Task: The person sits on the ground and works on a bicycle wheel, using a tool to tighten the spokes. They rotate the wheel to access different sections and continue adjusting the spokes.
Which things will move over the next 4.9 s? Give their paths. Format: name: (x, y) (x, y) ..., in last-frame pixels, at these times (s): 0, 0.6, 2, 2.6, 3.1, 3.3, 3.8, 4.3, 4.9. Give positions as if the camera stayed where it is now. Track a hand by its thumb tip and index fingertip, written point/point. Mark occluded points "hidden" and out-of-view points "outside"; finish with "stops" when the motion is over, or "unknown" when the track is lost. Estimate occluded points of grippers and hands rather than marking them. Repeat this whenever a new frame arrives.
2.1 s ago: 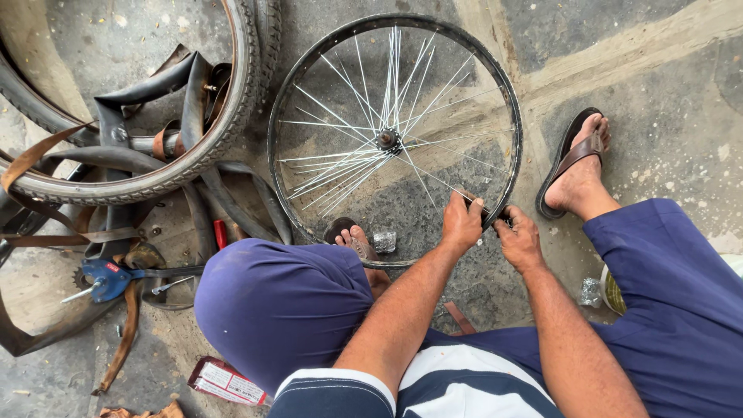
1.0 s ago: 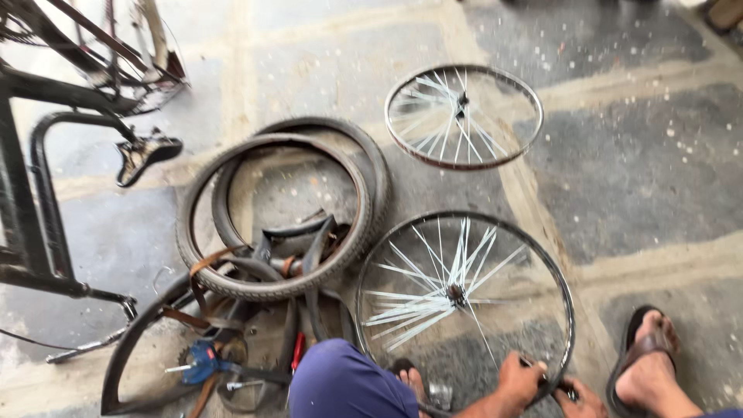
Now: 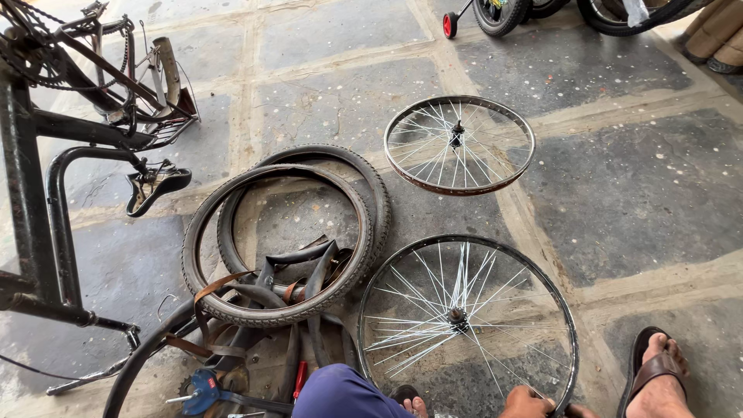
small dark spoke tool: hidden (575, 416) (567, 413) outside outside outside stops
left hand: (555, 402)/(546, 402) (553, 398)/(545, 401) (547, 397)/(539, 406) (551, 397)/(541, 406) (558, 413)/outside (556, 412)/(543, 417) (560, 414)/outside stops
right hand: (566, 413)/(568, 402) (552, 404)/(556, 391) (549, 407)/(556, 394) (562, 413)/(556, 399) outside outside outside outside outside

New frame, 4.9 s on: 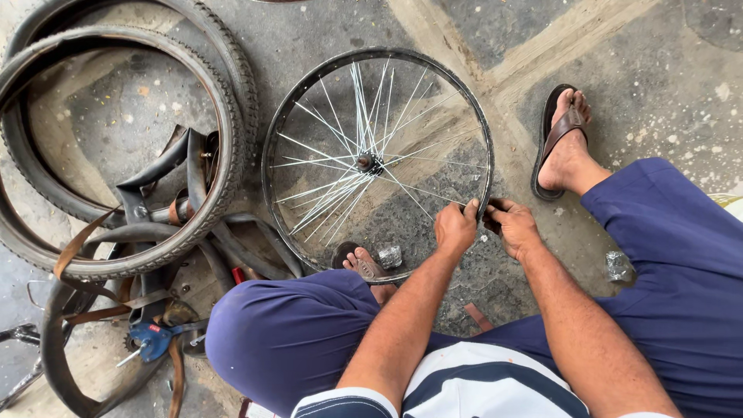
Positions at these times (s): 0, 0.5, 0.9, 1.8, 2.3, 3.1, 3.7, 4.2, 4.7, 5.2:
black-rimmed bicycle wheel: (373, 164) (372, 156) (370, 166) (378, 161) (372, 163) (367, 162) (374, 174) (375, 173) (373, 179) (369, 176)
small dark spoke tool: (492, 216) (501, 191) (496, 201) (498, 222) (494, 221) (492, 220) (492, 225) (492, 227) (480, 243) (479, 238)
left hand: (476, 201)/(466, 215) (455, 215)/(443, 210) (462, 217)/(460, 216) (469, 203)/(461, 201) (464, 204)/(459, 202) (459, 209)/(449, 205) (470, 225)/(472, 218) (472, 217)/(473, 212) (473, 218)/(471, 216) (465, 224)/(463, 221)
right hand: (489, 205)/(484, 202) (503, 186)/(499, 180) (496, 190)/(494, 185) (491, 220)/(490, 212) (486, 221)/(487, 214) (485, 220)/(485, 215) (482, 224)/(481, 219) (482, 224)/(481, 216) (482, 220)/(472, 228) (487, 218)/(475, 221)

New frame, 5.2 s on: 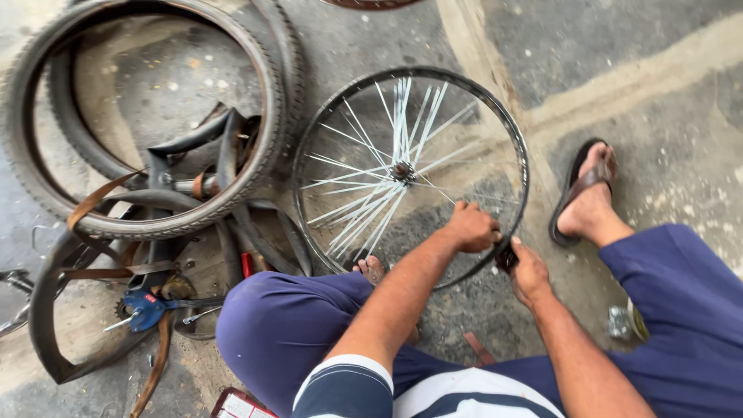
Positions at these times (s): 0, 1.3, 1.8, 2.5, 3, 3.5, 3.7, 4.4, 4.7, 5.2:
black-rimmed bicycle wheel: (407, 175) (405, 171) (404, 167) (406, 171) (407, 170) (408, 167) (405, 167) (403, 169) (405, 173) (423, 166)
small dark spoke tool: (506, 257) (515, 239) (513, 238) (510, 247) (503, 251) (514, 240) (512, 239) (508, 240) (508, 261) (505, 261)
left hand: (495, 240)/(493, 237) (496, 228)/(500, 227) (498, 226)/(498, 224) (495, 232)/(495, 229) (495, 229)/(500, 225) (497, 231)/(496, 227) (499, 230)/(495, 227) (499, 225)/(495, 226) (497, 231)/(498, 228) (508, 227)/(508, 225)
right hand: (519, 239)/(505, 240) (506, 234)/(508, 227) (504, 236)/(507, 230) (508, 235)/(504, 236) (520, 229)/(502, 235) (503, 238)/(506, 231) (504, 237)/(507, 230) (505, 234)/(502, 235) (509, 246)/(502, 246) (494, 249)/(494, 258)

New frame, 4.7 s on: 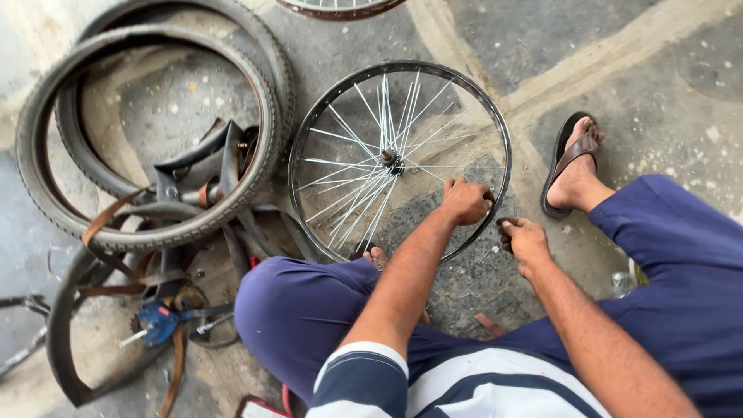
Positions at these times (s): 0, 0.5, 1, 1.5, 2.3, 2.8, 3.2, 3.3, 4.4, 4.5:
black-rimmed bicycle wheel: (396, 161) (412, 152) (407, 148) (401, 152) (392, 153) (398, 152) (399, 156) (400, 158) (408, 175) (405, 178)
small dark spoke tool: (505, 233) (501, 231) (488, 220) (481, 228) (467, 238) (472, 235) (477, 236) (479, 243) (494, 248) (503, 245)
left hand: (489, 204)/(491, 202) (500, 199)/(500, 198) (484, 188)/(489, 178) (370, 194)/(369, 194) (362, 172)/(359, 174) (363, 178)/(359, 182) (412, 200)/(415, 202) (429, 214)/(427, 217) (475, 233)/(462, 236) (479, 235)/(472, 233)
right hand: (505, 219)/(498, 220) (488, 221)/(491, 230) (479, 208)/(478, 221) (476, 199)/(478, 218) (464, 208)/(464, 227) (467, 205)/(468, 224) (460, 215)/(471, 230) (459, 222)/(470, 234) (492, 218)/(489, 228) (507, 225)/(511, 232)

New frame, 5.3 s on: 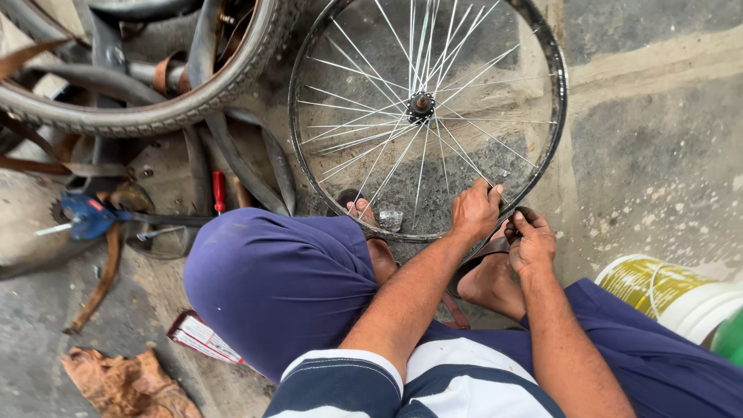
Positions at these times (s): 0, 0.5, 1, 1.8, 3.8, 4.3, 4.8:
small dark spoke tool: (515, 224) (519, 215) (520, 216) (521, 213) hidden (508, 201) (506, 208)
left hand: (501, 186)/(488, 193) (503, 184)/(492, 190) (503, 184)/(494, 193) (504, 183)/(493, 192) (492, 192)/(494, 184) (497, 203)/(498, 194) (495, 213)/(501, 203)

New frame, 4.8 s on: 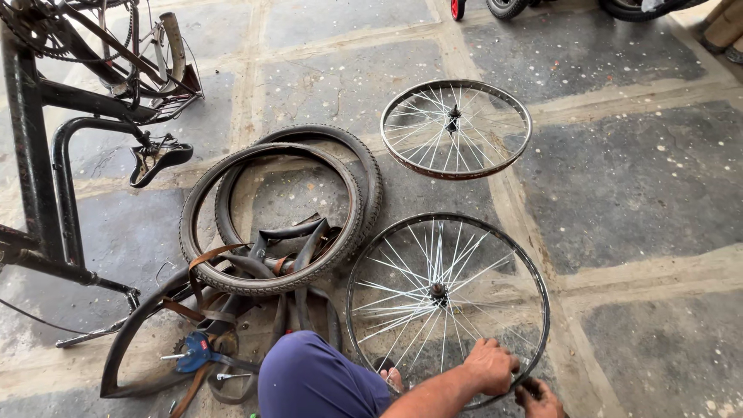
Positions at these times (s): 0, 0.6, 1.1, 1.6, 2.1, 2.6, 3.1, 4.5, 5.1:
black-rimmed bicycle wheel: (443, 301) (441, 288) (446, 292) (443, 280) (443, 283) (442, 283) (442, 282) (444, 282) (442, 288)
small dark spoke tool: (527, 389) (516, 378) (521, 397) (519, 382) (523, 382) (524, 381) (526, 378) (525, 376) (525, 387)
left hand: (508, 381)/(514, 374) (489, 398)/(481, 377) (480, 395)/(486, 386) (478, 377)/(485, 369) (482, 377)/(488, 364) (484, 376)/(487, 364) (483, 377)/(487, 363) (482, 368)/(479, 364) (499, 352)/(492, 351)
right hand: (515, 376)/(519, 367) (517, 356)/(512, 364) (529, 368)/(523, 378) (527, 364)/(523, 371) (532, 360)/(528, 368) (530, 360)/(528, 368) (529, 360)/(527, 362) (526, 370)/(524, 365) (525, 379)/(526, 376)

